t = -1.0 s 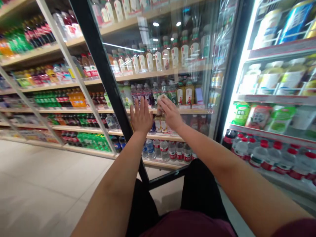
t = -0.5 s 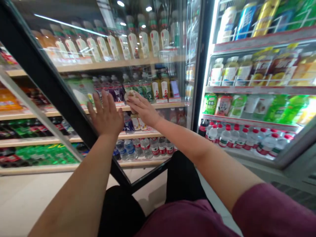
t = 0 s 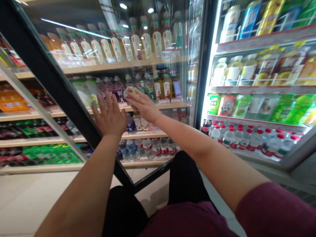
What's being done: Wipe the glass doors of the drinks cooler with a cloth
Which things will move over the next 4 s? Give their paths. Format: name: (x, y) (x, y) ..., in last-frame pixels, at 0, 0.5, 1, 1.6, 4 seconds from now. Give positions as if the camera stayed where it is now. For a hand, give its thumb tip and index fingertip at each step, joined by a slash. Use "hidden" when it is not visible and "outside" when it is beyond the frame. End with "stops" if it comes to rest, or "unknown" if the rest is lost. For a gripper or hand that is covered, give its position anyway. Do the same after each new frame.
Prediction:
small off-white cloth: (129, 93) (127, 85) (127, 86) (133, 94) (149, 34)
right hand: (132, 101)/(123, 97) (131, 99)/(122, 94) (131, 99)/(121, 95) (137, 101)/(127, 99) (150, 50)/(141, 24)

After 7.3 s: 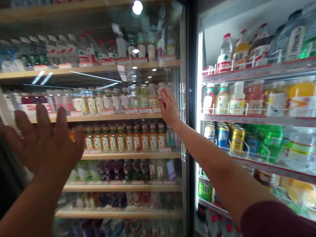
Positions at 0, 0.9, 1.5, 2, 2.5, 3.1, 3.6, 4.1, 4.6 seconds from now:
small off-white cloth: (162, 93) (154, 93) (144, 94) (137, 102) (161, 94) (136, 106) (150, 101) (154, 101) (135, 102)
right hand: (162, 102)/(157, 92) (153, 102)/(147, 92) (144, 105)/(136, 97) (139, 112)/(131, 104) (155, 102)/(152, 92) (137, 117)/(131, 108) (147, 113)/(142, 102) (151, 112)/(148, 101) (135, 115)/(125, 104)

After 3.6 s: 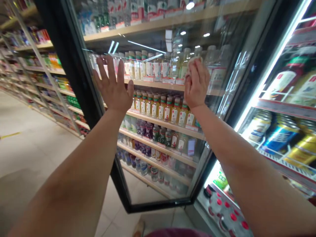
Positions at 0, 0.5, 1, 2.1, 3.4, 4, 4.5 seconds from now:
small off-white cloth: (195, 65) (200, 65) (178, 63) (195, 51) (172, 72) (195, 61) (181, 70)
right hand: (188, 79)/(185, 66) (192, 78)/(191, 66) (175, 79)/(167, 66) (188, 69)/(186, 49) (172, 90)/(164, 76) (184, 80)/(184, 61) (177, 88)/(172, 71)

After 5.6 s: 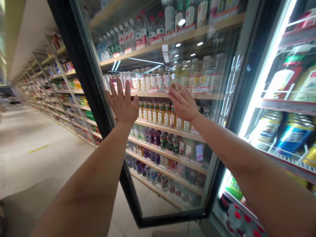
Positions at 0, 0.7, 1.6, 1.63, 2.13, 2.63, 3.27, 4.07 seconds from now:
small off-white cloth: (174, 88) (169, 83) (156, 98) stops
left hand: (139, 96)/(128, 81) (139, 97)/(128, 82) (140, 97)/(126, 85) (140, 97)/(127, 85) (139, 97)/(127, 84) (140, 96)/(127, 85) (141, 97)/(128, 84) (133, 97)/(124, 84)
right hand: (175, 104)/(165, 94) (169, 100)/(161, 85) (162, 110)/(149, 105) (162, 110)/(149, 105) (163, 111)/(150, 105) (162, 111)/(151, 105) (162, 110)/(150, 105) (160, 110)/(150, 106)

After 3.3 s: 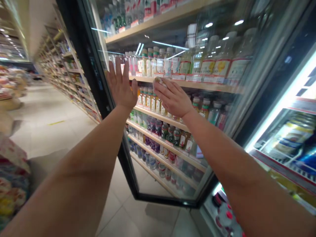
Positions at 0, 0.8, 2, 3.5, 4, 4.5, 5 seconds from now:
small off-white cloth: (159, 84) (159, 82) (163, 64) (160, 35) (194, 22) (191, 25) (178, 29)
left hand: (139, 79)/(126, 62) (132, 78)/(122, 61) (136, 81)/(127, 64) (133, 86)/(125, 62) stops
right hand: (163, 98)/(150, 90) (160, 97)/(150, 92) (160, 90)/(153, 75) (163, 62)/(155, 40) (183, 53)/(181, 30) (181, 57)/(177, 32) (173, 60)/(169, 32)

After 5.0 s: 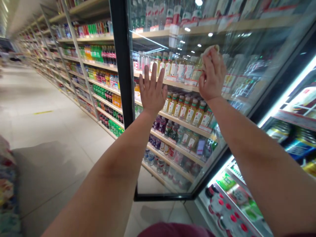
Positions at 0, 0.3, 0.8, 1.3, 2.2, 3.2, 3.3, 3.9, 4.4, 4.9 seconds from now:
small off-white cloth: (210, 53) (210, 55) (202, 59) (197, 62) (202, 59) (206, 63) (211, 60) (233, 63) (220, 68) (229, 68)
left hand: (167, 88)/(164, 69) (167, 87)/(163, 70) (167, 87)/(162, 70) (168, 86)/(162, 70) (165, 87)/(161, 71) (162, 88)/(158, 72) stops
right hand: (201, 73)/(202, 54) (203, 73)/(209, 49) (199, 77)/(197, 59) (193, 81)/(190, 65) (195, 80)/(193, 64) (204, 80)/(198, 64) (209, 78)/(205, 62) (216, 82)/(220, 64) (214, 85)/(215, 68) (214, 87)/(218, 68)

